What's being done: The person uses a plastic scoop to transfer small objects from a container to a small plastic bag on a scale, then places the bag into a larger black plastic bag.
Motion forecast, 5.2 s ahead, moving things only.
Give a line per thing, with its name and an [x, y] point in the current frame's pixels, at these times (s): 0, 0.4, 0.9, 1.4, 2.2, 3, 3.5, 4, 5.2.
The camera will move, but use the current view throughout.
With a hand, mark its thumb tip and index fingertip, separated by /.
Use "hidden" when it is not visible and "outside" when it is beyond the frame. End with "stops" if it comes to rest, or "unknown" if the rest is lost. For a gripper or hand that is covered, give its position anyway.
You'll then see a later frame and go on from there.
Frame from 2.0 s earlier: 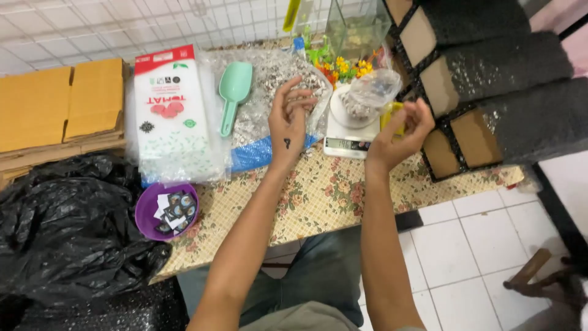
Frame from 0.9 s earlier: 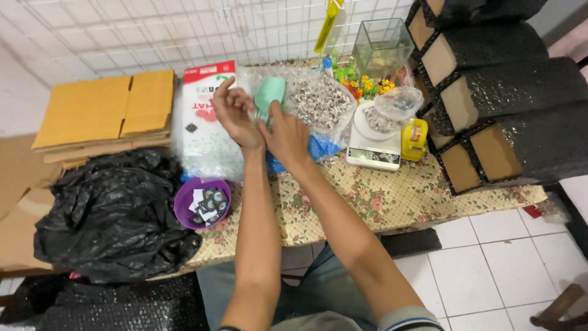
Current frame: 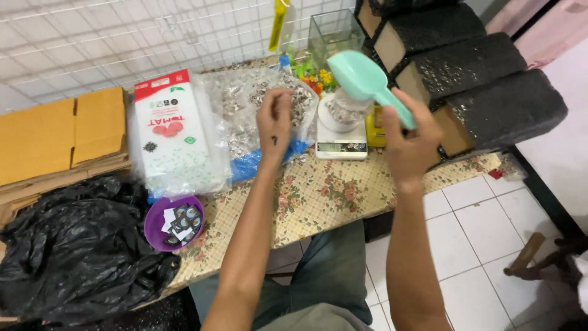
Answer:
mint green plastic scoop: [369, 85] [407, 93] [396, 82] [391, 82] [378, 94] [374, 106] [379, 112] [384, 115] [297, 102]
small clear plastic bag of pebbles: [345, 108] [358, 100] [362, 94] [359, 91] [356, 98] [353, 108] [354, 105] [359, 107] [350, 103]
left hand: [289, 95]/[295, 92] [361, 70]/[363, 55] [354, 77]/[359, 76] [358, 74]/[351, 64] [355, 84]/[350, 67] [343, 128]/[346, 97] [349, 126]/[367, 98] [359, 127]/[365, 99] [244, 123]/[243, 97]
right hand: [383, 109]/[391, 93] [421, 86]/[427, 86] [404, 83]/[408, 78] [401, 91]/[401, 78] [370, 89]/[368, 77] [376, 106]/[372, 105] [389, 116]/[384, 112] [396, 120]/[391, 117] [292, 111]/[290, 98]

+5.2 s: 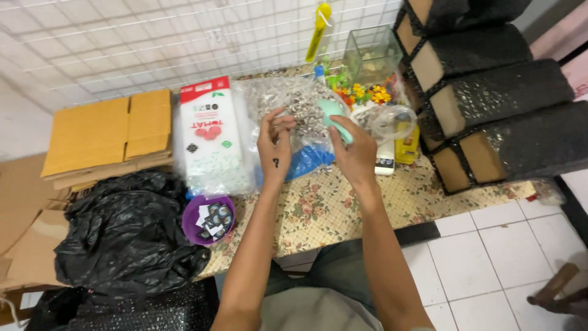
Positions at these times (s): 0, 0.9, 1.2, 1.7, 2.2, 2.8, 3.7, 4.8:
mint green plastic scoop: [335, 118] [425, 133] [407, 131] [410, 132] [400, 128] [398, 136] [361, 121] [411, 134]
left hand: [282, 132]/[284, 108] [392, 118]/[383, 107] [389, 119]/[391, 117] [383, 120]/[383, 110] [360, 141]/[370, 104] [362, 143]/[384, 115] [298, 121]/[303, 99] [381, 108]/[383, 107]
right hand: [329, 125]/[328, 113] [443, 131]/[433, 135] [419, 129]/[413, 131] [421, 130]/[417, 123] [399, 130]/[397, 128] [411, 138]/[403, 139] [369, 127]/[369, 119] [429, 138]/[420, 135]

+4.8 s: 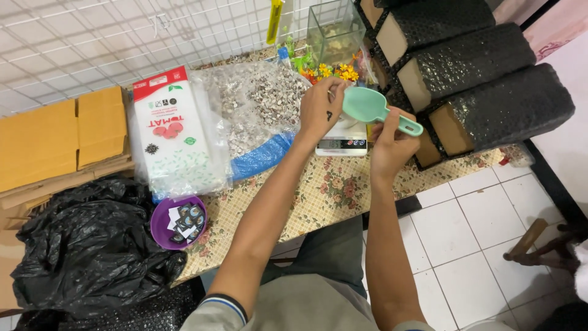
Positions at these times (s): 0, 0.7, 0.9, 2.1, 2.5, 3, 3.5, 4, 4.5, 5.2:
mint green plastic scoop: [377, 109] [372, 113] [374, 113] [378, 117] [375, 114] [393, 112] [357, 105] [283, 112] [384, 114] [369, 121]
small clear plastic bag of pebbles: [347, 108] [354, 111] [351, 108] [345, 111] [350, 115] [345, 107] [324, 111] [324, 111] [324, 111] [348, 111]
left hand: [346, 85]/[348, 84] [363, 87]/[366, 86] [338, 101]/[343, 94] [333, 125]/[356, 107] [367, 126]/[378, 86] [358, 117]/[353, 74] [246, 105]/[253, 96] [222, 116]/[228, 109] [295, 109]/[296, 96] [354, 98]/[357, 93]
right hand: [394, 112]/[385, 110] [374, 108]/[377, 91] [377, 111]/[383, 100] [394, 121]/[388, 116] [388, 114]/[382, 110] [416, 120]/[408, 116] [382, 111]/[375, 108] [283, 127]/[280, 115] [394, 123]/[399, 120] [380, 121]/[378, 119]

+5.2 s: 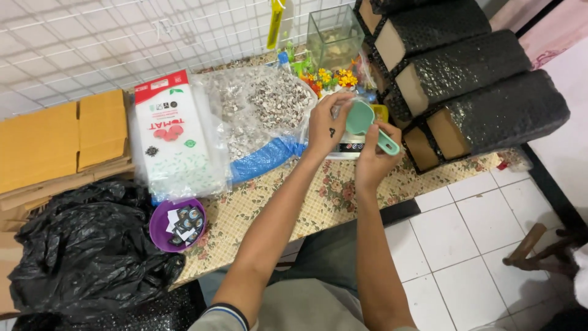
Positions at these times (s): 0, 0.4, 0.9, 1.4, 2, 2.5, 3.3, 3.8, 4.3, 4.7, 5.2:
mint green plastic scoop: [367, 124] [377, 116] [375, 116] [373, 114] [399, 119] [407, 117] [312, 110] [349, 112] [399, 121] [379, 113] [375, 116]
small clear plastic bag of pebbles: [347, 114] [364, 110] [355, 106] [353, 105] [356, 101] [349, 104] [349, 104] [349, 104] [362, 104] [368, 108] [359, 108]
left hand: [353, 101]/[356, 97] [366, 95]/[369, 87] [337, 121]/[347, 92] [347, 124]/[354, 86] [360, 120]/[360, 89] [329, 111]/[332, 101] [237, 116]/[264, 119] [273, 112]/[285, 118] [369, 104]/[360, 92] [376, 103]/[378, 101] [338, 121]/[341, 98]
right hand: [379, 124]/[377, 122] [384, 110]/[385, 96] [382, 114]/[386, 106] [381, 116]/[381, 118] [417, 125]/[416, 128] [433, 124]/[429, 127] [316, 109]/[320, 106] [357, 119]/[360, 112] [418, 125]/[412, 124] [384, 114]/[384, 114] [383, 115]/[383, 113]

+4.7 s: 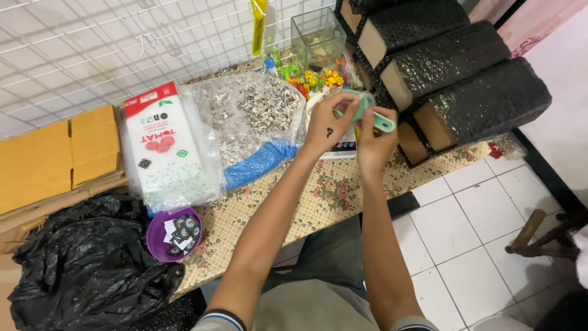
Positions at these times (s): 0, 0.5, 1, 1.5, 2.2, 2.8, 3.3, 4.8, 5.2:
mint green plastic scoop: [365, 109] [360, 113] [358, 117] [372, 118] [380, 114] [373, 112] [296, 114] [357, 119] [356, 112]
small clear plastic bag of pebbles: [349, 106] [343, 106] [337, 110] [337, 104] [326, 109] [307, 114] [307, 114] [343, 107] [334, 103]
left hand: [361, 100]/[363, 98] [326, 120]/[328, 98] [332, 127]/[332, 94] [333, 125]/[348, 115] [315, 124]/[338, 96] [249, 127]/[253, 109] [236, 125]/[238, 110] [323, 121]/[333, 91] [321, 123]/[331, 93]
right hand: [370, 111]/[369, 110] [368, 111]/[368, 110] [368, 116]/[363, 116] [386, 120]/[381, 118] [399, 124]/[395, 119] [398, 121]/[391, 119] [299, 120]/[299, 114] [367, 116]/[364, 116] [374, 114]/[369, 114]

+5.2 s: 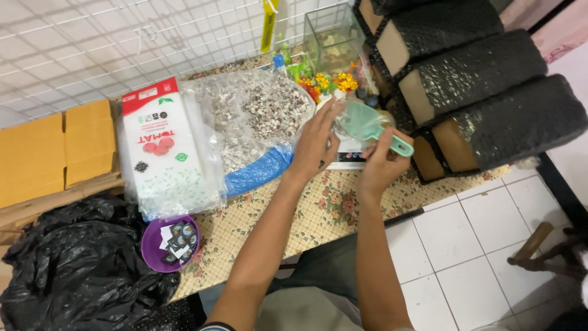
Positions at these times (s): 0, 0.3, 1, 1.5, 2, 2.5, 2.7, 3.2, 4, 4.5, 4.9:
mint green plastic scoop: [371, 127] [380, 128] [423, 142] [379, 136] [423, 146] [410, 144] [418, 148] [417, 148] [381, 137] [270, 124] [223, 142]
small clear plastic bag of pebbles: [349, 120] [351, 116] [325, 137] stops
left hand: [332, 134]/[345, 104] [341, 135]/[351, 112] [267, 110]/[266, 94] [251, 119]/[249, 107] [254, 121]/[253, 109] [252, 121]/[253, 109] [252, 121]/[252, 109] [254, 121]/[253, 110] [242, 122]/[244, 109] [215, 133]/[216, 121] [240, 144]/[240, 132]
right hand: [391, 130]/[385, 129] [398, 132]/[396, 129] [457, 156]/[450, 149] [410, 147]/[404, 141] [451, 157]/[459, 154] [437, 159]/[432, 152] [448, 161]/[444, 156] [446, 161]/[441, 159] [415, 151]/[408, 145] [275, 132]/[278, 122] [223, 147]/[221, 128]

